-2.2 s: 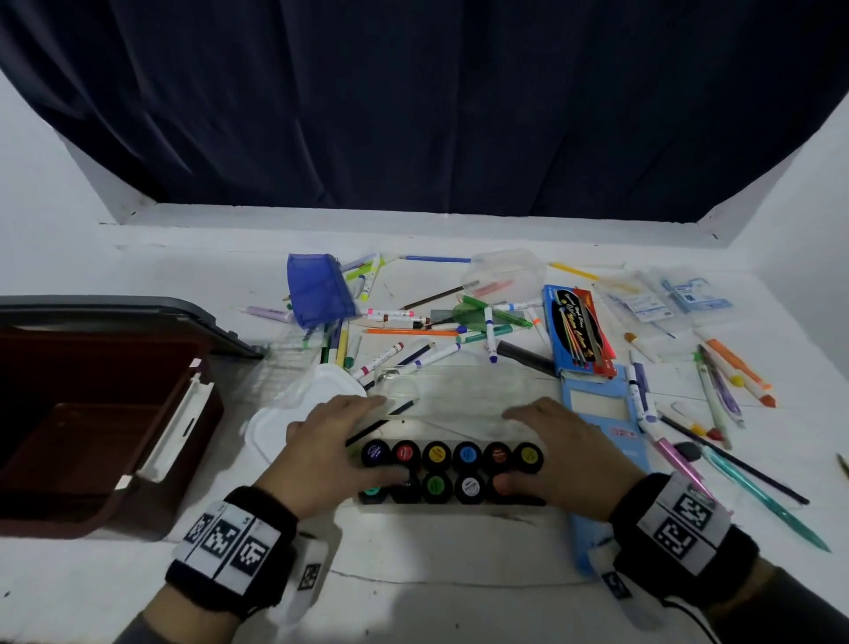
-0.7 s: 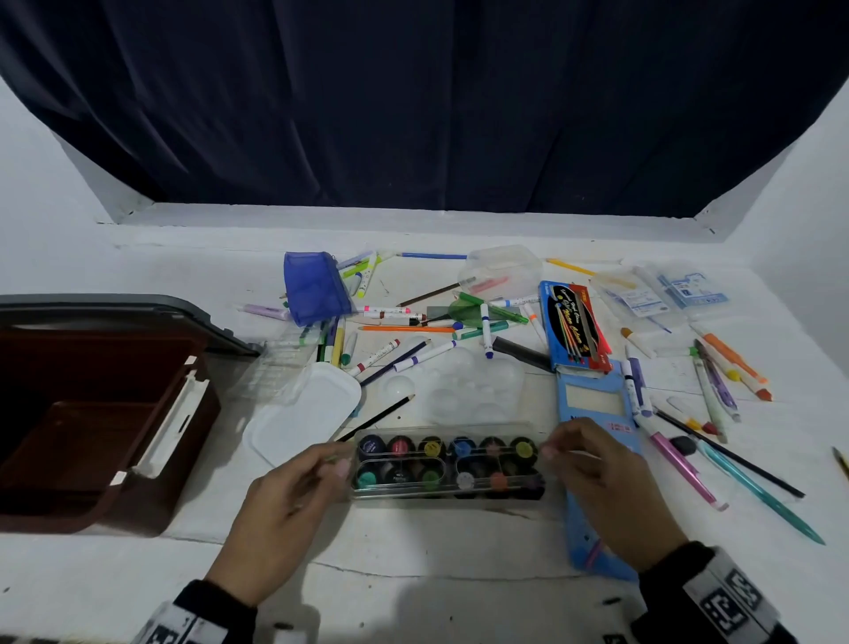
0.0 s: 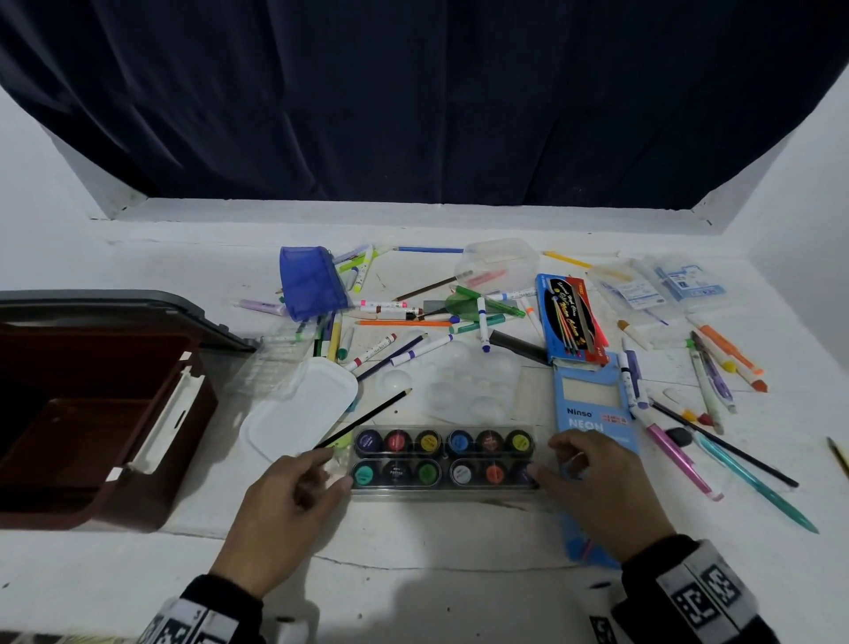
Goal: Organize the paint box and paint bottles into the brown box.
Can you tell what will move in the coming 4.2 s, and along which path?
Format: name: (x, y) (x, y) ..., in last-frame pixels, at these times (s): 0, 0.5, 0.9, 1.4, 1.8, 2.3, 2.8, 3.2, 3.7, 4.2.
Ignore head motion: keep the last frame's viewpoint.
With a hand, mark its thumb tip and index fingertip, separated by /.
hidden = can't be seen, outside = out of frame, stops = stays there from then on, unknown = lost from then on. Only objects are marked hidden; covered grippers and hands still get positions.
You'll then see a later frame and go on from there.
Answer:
clear case of paint bottles: (443, 459) (442, 460) (443, 460) (443, 460) (437, 460) (422, 458) (277, 363) (50, 372) (66, 416) (69, 426)
left hand: (347, 484)/(341, 460) (353, 475)/(337, 467) (354, 485)/(351, 477) (355, 485)/(348, 465) (356, 482)/(350, 459) (358, 489)/(351, 433) (106, 379)/(111, 330) outside outside outside
right hand: (529, 468)/(546, 453) (527, 464)/(553, 455) (526, 465)/(550, 469) (525, 466)/(542, 468) (482, 474)/(499, 429) (457, 502)/(448, 419) (329, 422)/(330, 317) (51, 422)/(80, 331) (49, 439)/(77, 376) (98, 450)/(78, 389)

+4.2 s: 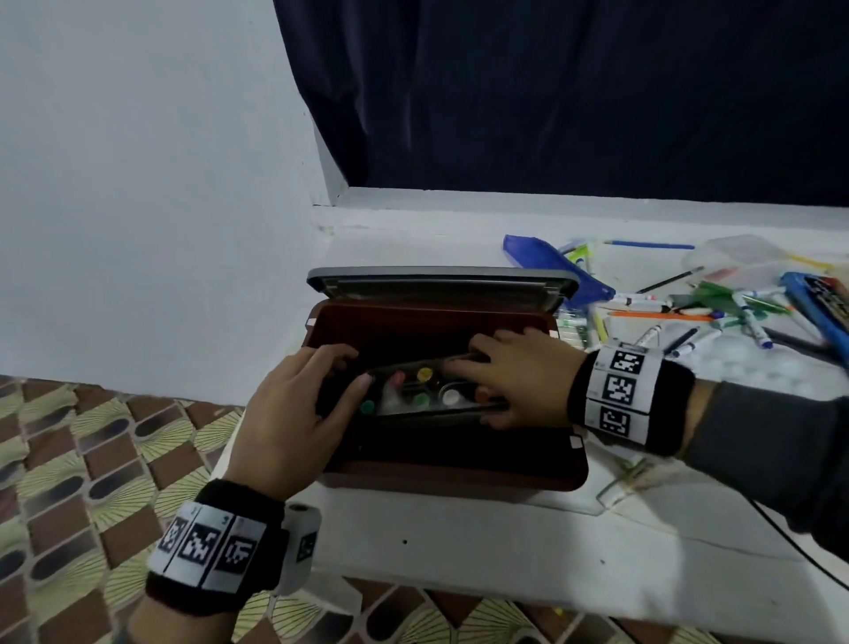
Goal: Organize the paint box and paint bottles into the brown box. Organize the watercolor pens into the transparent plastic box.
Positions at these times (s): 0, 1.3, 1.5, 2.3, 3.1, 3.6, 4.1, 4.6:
blue and red watercolour box: (821, 305) (821, 305) (821, 305) (821, 305) (813, 311) (798, 316) (791, 406) (773, 417)
transparent plastic pen tray: (557, 352) (557, 352) (557, 352) (558, 348) (743, 353) (821, 453) (816, 470) (785, 501)
left hand: (366, 380)/(357, 357) (549, 387)/(545, 406) (690, 410)/(674, 425) (616, 375)/(577, 361) (708, 397)/(731, 361) (812, 478)/(812, 467) (808, 496)/(776, 459) (810, 536)/(763, 488)
right hand: (481, 419)/(444, 361) (678, 402)/(678, 394) (801, 432)/(803, 427) outside (847, 346)/outside outside outside outside

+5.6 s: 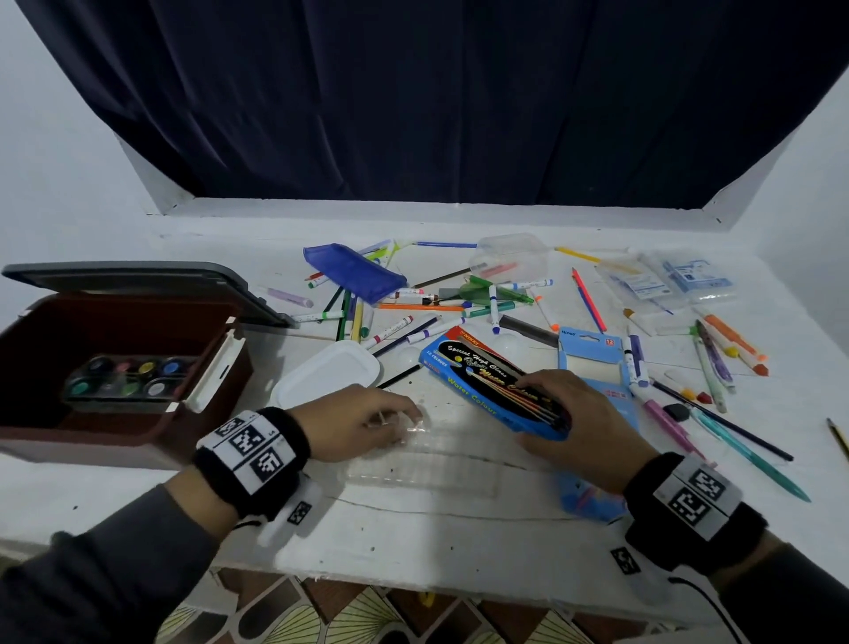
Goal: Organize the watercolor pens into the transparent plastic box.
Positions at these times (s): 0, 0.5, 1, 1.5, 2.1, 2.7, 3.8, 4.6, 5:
blue and red watercolour box: (496, 384) (498, 400) (454, 397) (430, 404) (433, 398) (442, 404) stops
left hand: (402, 430)/(419, 427) (403, 435)/(406, 409) (394, 424)/(382, 366) (369, 453)/(380, 389) (376, 451)/(379, 390) (402, 447)/(410, 408) (482, 359)/(485, 349) (679, 372)/(680, 367) (675, 370)/(671, 369)
right hand: (516, 437)/(514, 386) (535, 436)/(512, 397) (486, 427)/(472, 397) (466, 432)/(450, 404) (481, 423)/(450, 400) (490, 441)/(468, 408) (588, 370)/(585, 357) (698, 388)/(687, 371) (713, 357)/(709, 345)

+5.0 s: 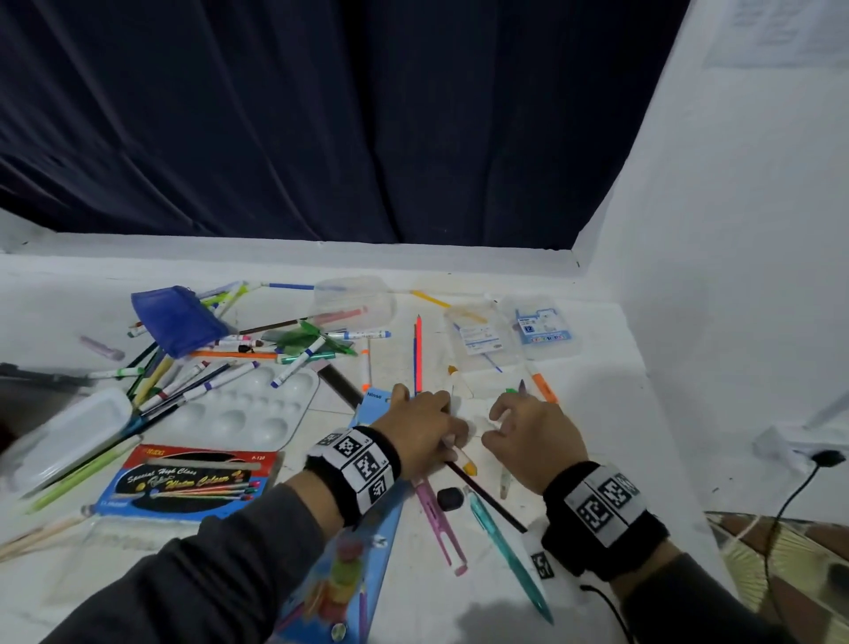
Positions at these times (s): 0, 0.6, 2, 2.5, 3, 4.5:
yellow-capped white watercolor pen: (462, 458) (250, 405) (69, 536) (81, 556) (76, 565) hidden
red-capped white watercolor pen: hidden (414, 440) (88, 556) (76, 561) (85, 569) hidden
left hand: (456, 447)/(459, 443) (238, 425)/(249, 393) (32, 581)/(74, 565) (59, 575)/(89, 528) (63, 576)/(86, 530) (151, 374)/(144, 375)
right hand: (488, 436)/(491, 420) (421, 439)/(415, 419) (77, 549)/(97, 529) (76, 553)/(88, 529) (87, 549)/(98, 543) (225, 336)/(225, 341)

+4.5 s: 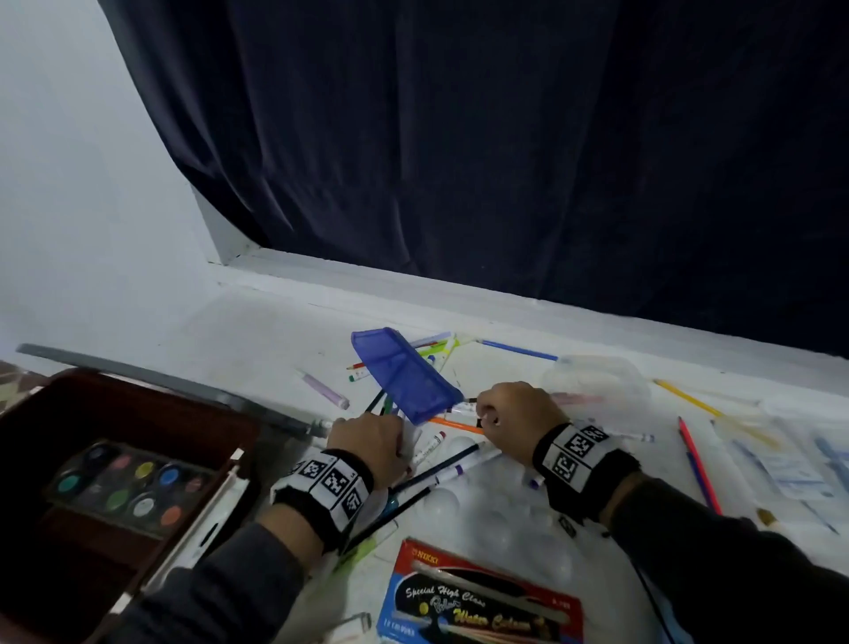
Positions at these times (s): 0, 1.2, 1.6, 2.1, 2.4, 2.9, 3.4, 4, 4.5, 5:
green-capped white watercolor pen: hidden (373, 539) outside outside outside outside outside outside stops
black-capped white watercolor pen: hidden (504, 538) outside outside outside outside outside outside stops
translucent blue-purple pencil case: (405, 374) (405, 374) (405, 374) (405, 374) (405, 374) (405, 374) (405, 374) (405, 374) (397, 359) (385, 354)
left hand: (405, 447)/(397, 445) (370, 541)/(384, 513) outside outside outside outside outside (418, 511)/(425, 493) (432, 411)/(448, 380) (421, 400)/(430, 395)
right hand: (488, 416)/(481, 419) (504, 539)/(504, 521) outside outside outside outside outside (471, 556)/(481, 542) (508, 429)/(499, 425) (501, 426)/(501, 422)

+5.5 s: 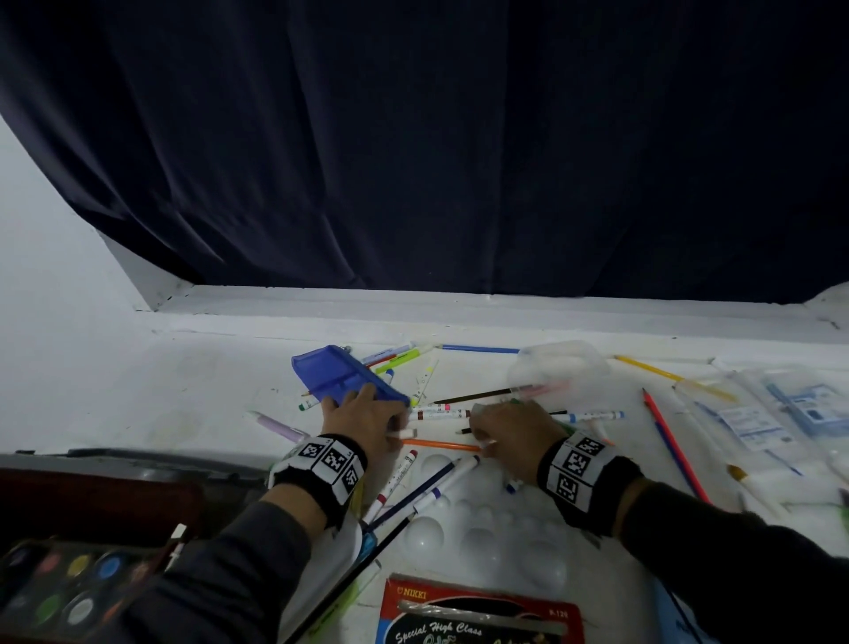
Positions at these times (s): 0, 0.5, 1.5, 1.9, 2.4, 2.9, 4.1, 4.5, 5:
white watercolor pen: (405, 433) (371, 450) outside outside outside outside outside hidden hidden
brown-capped white watercolor pen: hidden (502, 476) outside outside outside outside outside hidden hidden
left hand: (402, 434)/(402, 417) (374, 457)/(378, 453) outside outside outside outside outside outside/(836, 497) (808, 506)/(818, 502)
right hand: (483, 440)/(480, 439) (512, 438)/(509, 446) outside outside outside outside outside outside outside

